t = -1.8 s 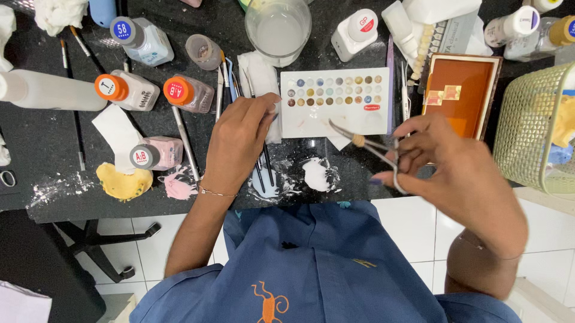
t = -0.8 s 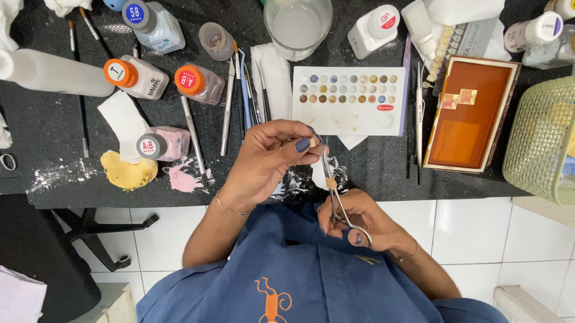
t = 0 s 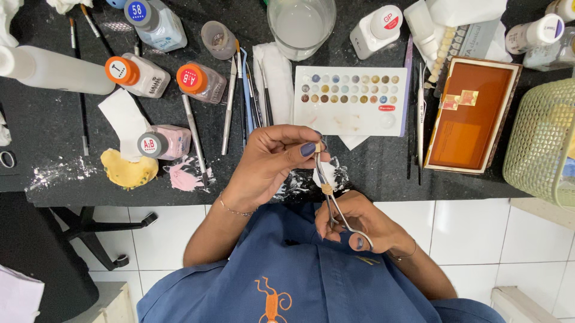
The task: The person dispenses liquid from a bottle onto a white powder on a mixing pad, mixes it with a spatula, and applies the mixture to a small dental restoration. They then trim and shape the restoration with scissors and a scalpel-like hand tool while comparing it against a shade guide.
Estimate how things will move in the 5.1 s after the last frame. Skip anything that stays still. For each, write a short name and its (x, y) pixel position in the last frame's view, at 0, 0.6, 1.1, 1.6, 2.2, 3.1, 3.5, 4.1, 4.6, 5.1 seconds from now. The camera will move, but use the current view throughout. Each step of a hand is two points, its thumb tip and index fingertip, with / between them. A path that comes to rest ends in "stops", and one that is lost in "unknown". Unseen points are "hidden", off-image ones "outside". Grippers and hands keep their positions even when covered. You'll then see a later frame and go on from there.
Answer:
metal locking forceps with tape band: (331, 196) (332, 198) (332, 198) (332, 199) (332, 199) (336, 189) (341, 196) (301, 154) (306, 138) (306, 133)
small ivory dental crown: (319, 147) (319, 152) (319, 154) (319, 153) (320, 154) (333, 151) (354, 175) (310, 96) (323, 79) (331, 78)
fine white-handled brush with black end: (420, 124) (420, 124) (420, 124) (420, 124) (420, 124) (420, 124) (420, 124) (422, 126) (457, 142) (460, 176)
left hand: (306, 149)/(315, 137) (306, 155)/(316, 139) (307, 155)/(318, 145) (309, 155)/(317, 146) (306, 156)/(319, 143) (327, 177)/(341, 152) (334, 197)/(349, 181) (297, 140)/(314, 133) (304, 125)/(327, 112) (303, 133)/(328, 102)
right hand: (354, 243)/(326, 237) (356, 243)/(329, 238) (357, 244)/(329, 238) (358, 244)/(331, 238) (353, 246)/(330, 236) (321, 208)/(337, 182) (324, 218)/(344, 193) (414, 152)/(427, 135) (438, 175)/(444, 161) (478, 192)/(469, 179)

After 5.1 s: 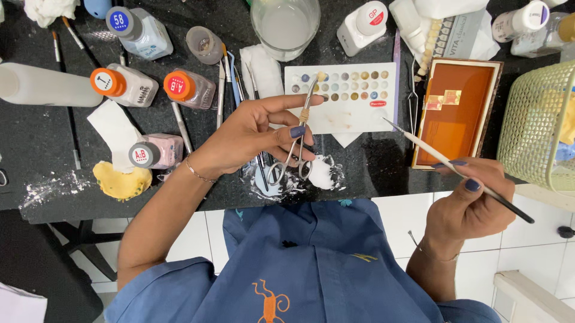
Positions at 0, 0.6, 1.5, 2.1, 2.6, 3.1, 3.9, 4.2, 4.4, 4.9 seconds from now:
metal locking forceps with tape band: (299, 133) (297, 136) (302, 140) (303, 141) (307, 144) (316, 162) (324, 176) stops
small ivory dental crown: (321, 76) (318, 80) (322, 84) (321, 84) (315, 87) (300, 121) (318, 131) stops
fine white-handled brush with black end: (454, 168) (446, 161) (446, 158) (449, 158) (472, 158) (407, 206) (389, 219) stops
left hand: (297, 133)/(319, 100) (299, 138)/(317, 106) (300, 139)/(319, 117) (300, 141)/(320, 118) (305, 144)/(317, 125) (309, 168)/(310, 148) (319, 179)/(327, 162) stops
right hand: (473, 181)/(464, 169) (460, 165)/(454, 161) (457, 162)/(452, 157) (461, 159)/(453, 157) (527, 171)/(485, 172) (443, 250)/(441, 225) (420, 269)/(418, 254) (413, 272)/(415, 251) (418, 272)/(417, 251) (407, 268)/(413, 244)

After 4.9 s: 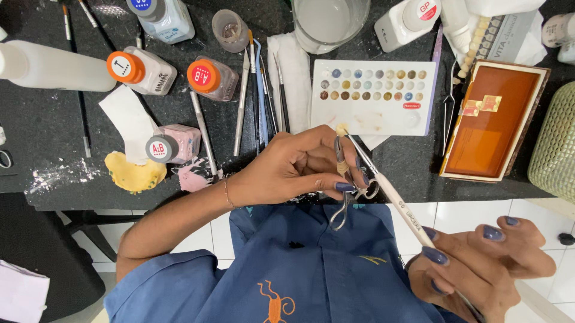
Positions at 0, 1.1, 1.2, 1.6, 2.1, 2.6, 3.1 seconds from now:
fine white-handled brush with black end: (416, 229) (417, 229) (416, 227) (419, 230) (417, 230) (483, 187) (474, 186)
right hand: (430, 281)/(433, 253) (431, 281)/(434, 254) (423, 279)/(432, 253) (431, 277)/(434, 253) (429, 268)/(434, 252) (494, 201)/(480, 194) (485, 185)/(470, 183)

